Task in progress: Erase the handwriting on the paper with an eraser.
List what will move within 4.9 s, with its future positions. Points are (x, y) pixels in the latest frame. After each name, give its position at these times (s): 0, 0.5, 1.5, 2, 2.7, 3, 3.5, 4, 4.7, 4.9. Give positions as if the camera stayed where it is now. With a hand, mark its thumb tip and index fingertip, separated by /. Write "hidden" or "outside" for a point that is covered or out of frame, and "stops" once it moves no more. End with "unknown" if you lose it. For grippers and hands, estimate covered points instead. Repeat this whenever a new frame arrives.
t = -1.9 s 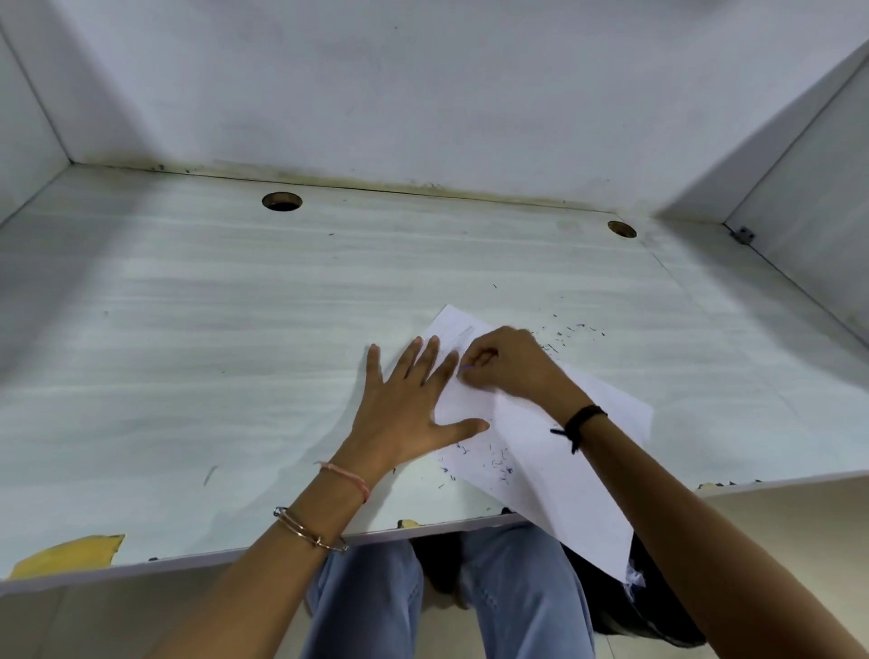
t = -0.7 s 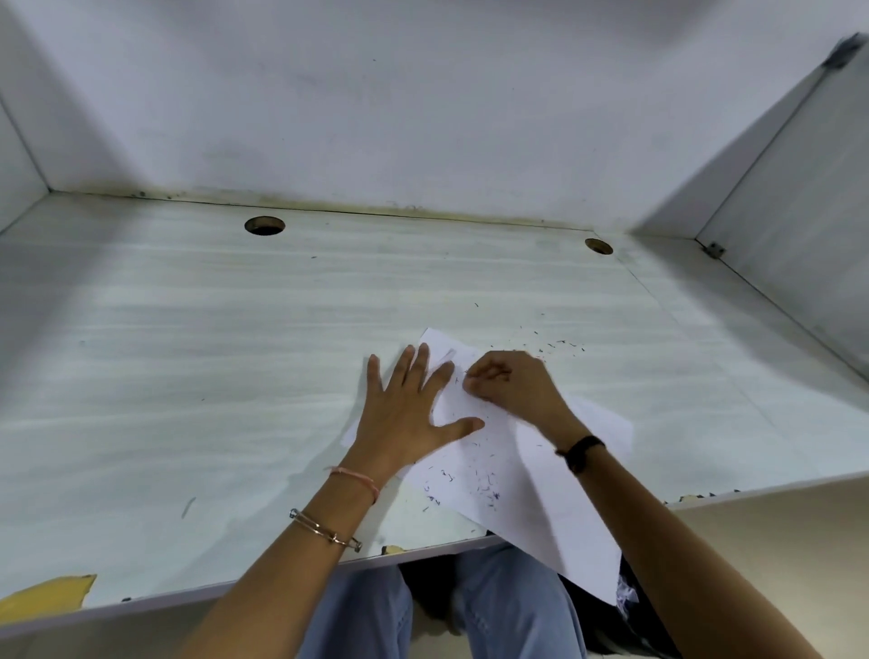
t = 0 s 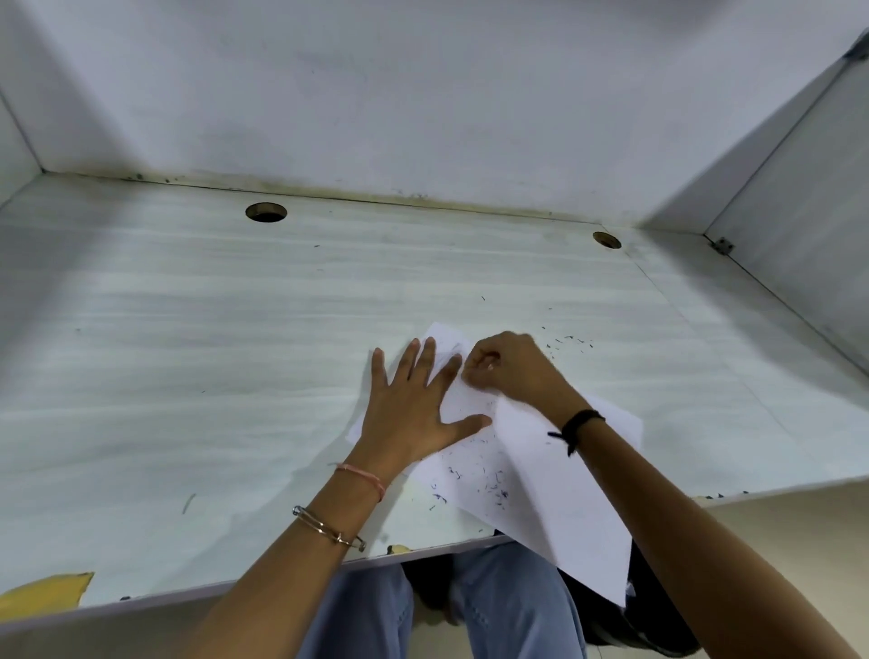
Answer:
small blue eraser: (466, 374) (462, 377) (468, 368) (492, 342) (473, 379) (479, 378) (449, 403) (428, 433) (422, 431) (412, 452)
left hand: (485, 415)/(457, 348) (485, 416)/(457, 349) (484, 416)/(458, 349) (483, 417)/(456, 351) (445, 393)/(437, 375) (419, 370)/(428, 364) (452, 456)/(414, 372) (448, 458)/(404, 372) (447, 459)/(413, 375) (448, 462)/(415, 376)
right hand: (473, 374)/(474, 377) (471, 377)/(473, 378) (473, 366)/(476, 368) (496, 342)/(501, 343) (475, 381)/(472, 379) (478, 393)/(471, 378) (452, 402)/(447, 398) (430, 438)/(425, 429) (424, 435)/(424, 433) (416, 453)/(416, 450)

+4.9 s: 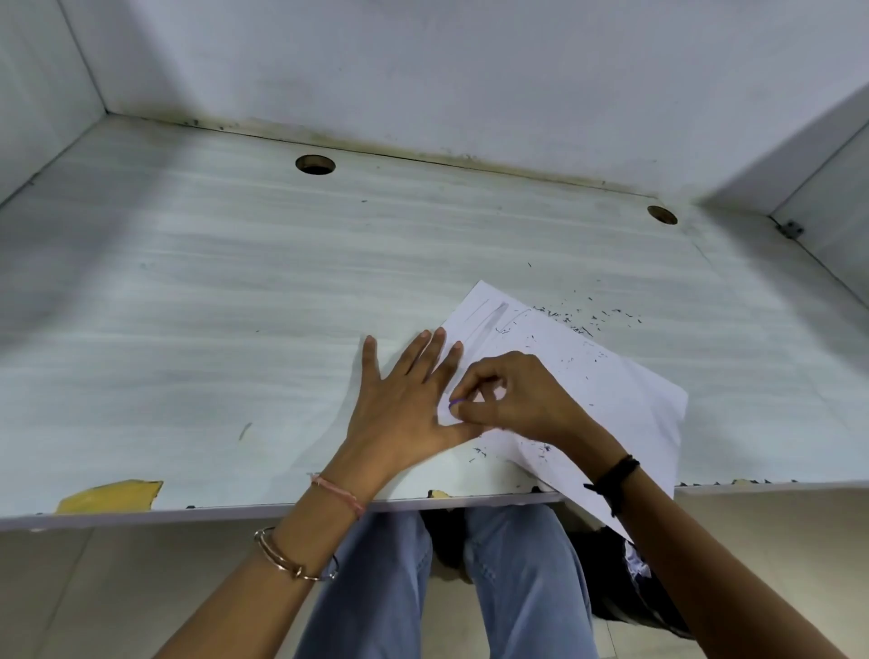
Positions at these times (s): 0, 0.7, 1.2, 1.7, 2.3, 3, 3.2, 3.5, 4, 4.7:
small blue eraser: (455, 405) (464, 368) (472, 374) (491, 363) (479, 359) (473, 360) (485, 346) (485, 345) (476, 368) (485, 362)
left hand: (491, 417)/(460, 333) (492, 415)/(460, 332) (493, 414)/(455, 331) (509, 401)/(472, 319) (510, 399)/(472, 318) (512, 398)/(475, 317) (509, 398)/(474, 317) (509, 398)/(475, 316) (509, 399)/(474, 318) (519, 388)/(484, 315)
right hand: (459, 406)/(459, 403) (465, 373)/(468, 372) (469, 379)/(471, 378) (494, 369)/(491, 360) (478, 363)/(479, 362) (476, 365)/(476, 363) (485, 350)/(486, 350) (486, 349)/(488, 349) (481, 374)/(481, 371) (492, 367)/(489, 363)

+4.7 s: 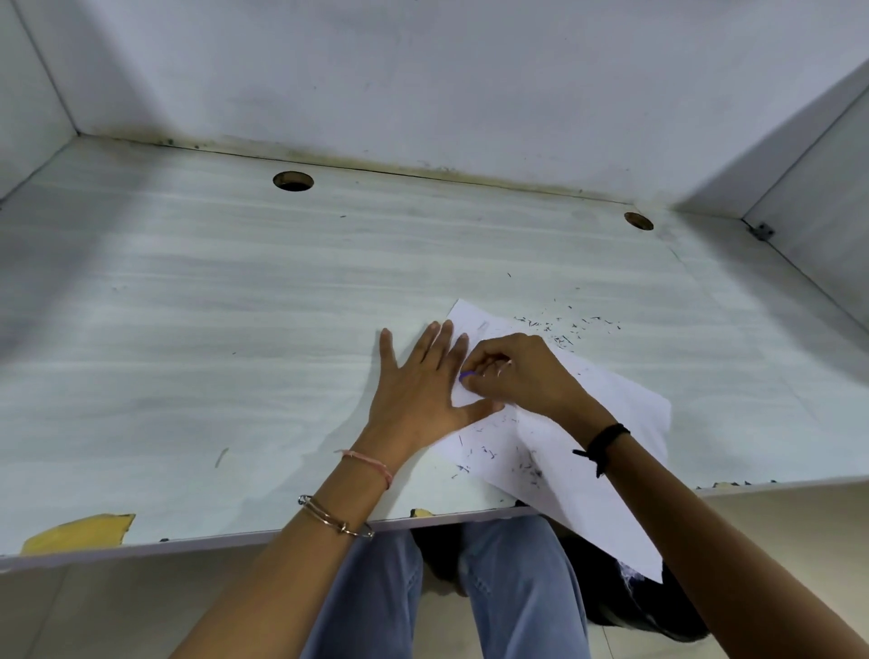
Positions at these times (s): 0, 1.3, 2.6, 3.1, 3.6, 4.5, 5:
small blue eraser: (466, 375) (480, 343) (495, 346) (480, 360) (496, 339) stops
left hand: (499, 400)/(464, 328) (499, 398)/(459, 323) (507, 389)/(478, 323) (508, 387)/(477, 323) (507, 388)/(485, 327) (514, 379)/(484, 321) (516, 378)/(485, 321)
right hand: (472, 380)/(469, 376) (483, 348)/(481, 347) (498, 350)/(497, 350) (484, 364)/(485, 364) (498, 341)/(500, 341) (509, 333)/(509, 335) (504, 336)/(505, 337)

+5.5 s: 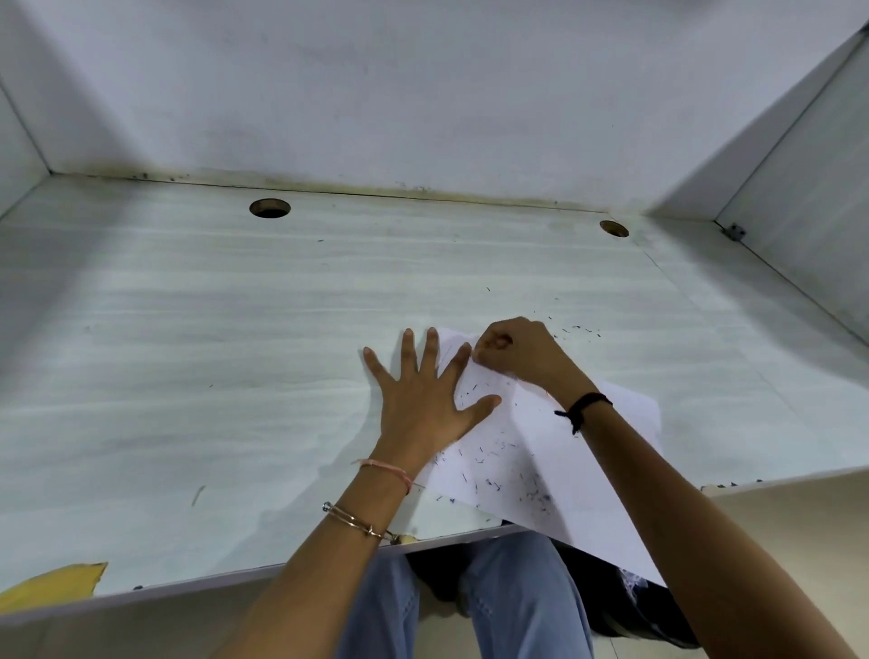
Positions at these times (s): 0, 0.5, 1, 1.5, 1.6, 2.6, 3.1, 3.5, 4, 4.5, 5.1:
small blue eraser: (477, 355) (497, 337) (496, 349) (487, 381) (478, 384) (423, 439) (428, 422) (432, 420) (424, 428) (427, 426) (428, 434)
left hand: (497, 394)/(464, 336) (496, 395)/(463, 338) (482, 379)/(455, 336) (431, 393)/(429, 370) (451, 429)/(426, 374) (460, 450)/(422, 369) stops
right hand: (482, 354)/(483, 358) (500, 336)/(500, 338) (504, 347)/(501, 351) (495, 382)/(492, 383) (484, 386)/(480, 382) (429, 442)/(426, 440) (431, 430)/(429, 426) (435, 426)/(434, 423) (433, 430)/(430, 430) (433, 429)/(430, 427) (434, 438)/(430, 435)

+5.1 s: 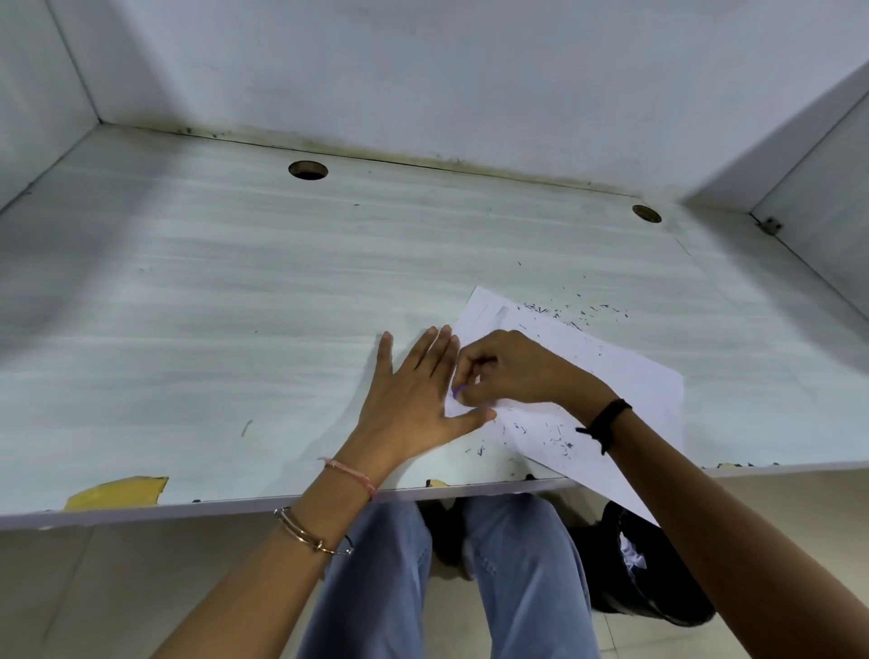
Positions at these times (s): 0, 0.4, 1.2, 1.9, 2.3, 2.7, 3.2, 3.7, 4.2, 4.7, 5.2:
white sheet of paper: (549, 390) (549, 390) (553, 395) (547, 394) (546, 394) (546, 393) (546, 392) (547, 393) (546, 395) (545, 399) (549, 412)
small blue eraser: (459, 391) (470, 361) (497, 349) (483, 345) (468, 370) (479, 344) (477, 339) (485, 337) (484, 337) (492, 356) (504, 363)
left hand: (492, 407)/(456, 332) (491, 407)/(456, 329) (489, 402)/(456, 331) (504, 392)/(468, 319) (503, 390)/(467, 319) (504, 390)/(469, 319) (503, 390)/(469, 318) (503, 391)/(468, 319) (502, 392)/(467, 319) (502, 394)/(468, 322) (508, 378)/(478, 319)
right hand: (465, 396)/(462, 392) (473, 370)/(470, 367) (497, 355)/(499, 349) (486, 353)/(481, 351) (475, 370)/(472, 369) (481, 351)/(479, 349) (481, 346)/(479, 346) (487, 345)/(484, 343) (488, 344)/(483, 342) (496, 361)/(493, 359) (507, 369)/(502, 358)

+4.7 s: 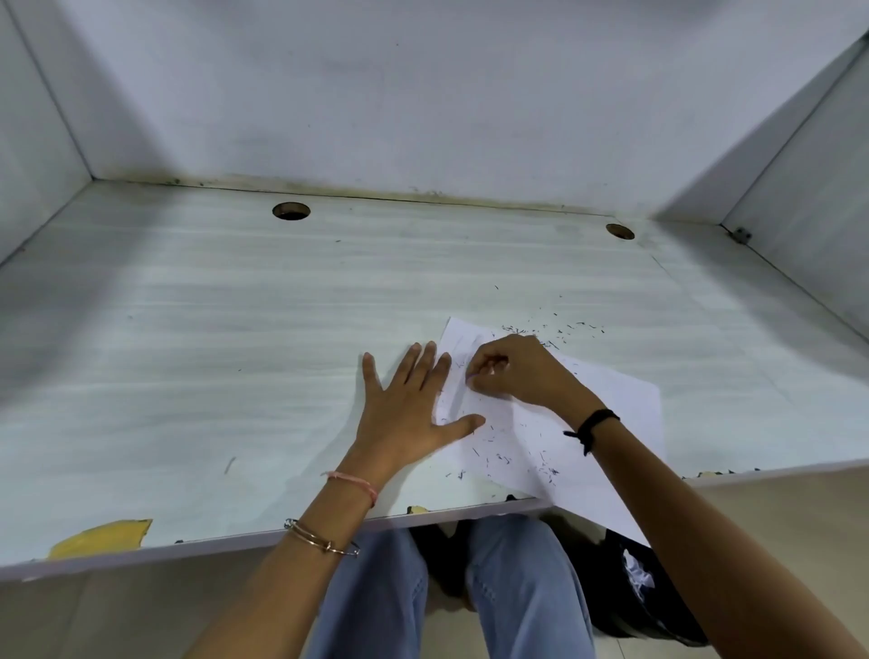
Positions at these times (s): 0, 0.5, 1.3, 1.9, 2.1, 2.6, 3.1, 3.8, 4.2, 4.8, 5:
white sheet of paper: (524, 419) (528, 431) (526, 429) (524, 426) (524, 428) (525, 429) (524, 429) (526, 438) stops
small blue eraser: (470, 379) (482, 385) (456, 374) (463, 356) (457, 368) (458, 368) (469, 352) (477, 345) (470, 349) (476, 345) (470, 352)
left hand: (481, 416)/(446, 348) (486, 400)/(456, 344) (487, 402)/(454, 336) (488, 401)/(451, 336) (489, 401)/(451, 336) (488, 401)/(451, 337) (486, 401)/(452, 337) (498, 385)/(461, 329) stops
right hand: (474, 384)/(471, 382) (486, 391)/(480, 380) (465, 377)/(461, 378) (467, 363)/(464, 363) (465, 372)/(463, 371) (463, 371)/(463, 370) (475, 354)/(472, 352) (480, 351)/(477, 350) (475, 351)/(473, 351) (478, 344)/(477, 346) (473, 352)/(472, 352)

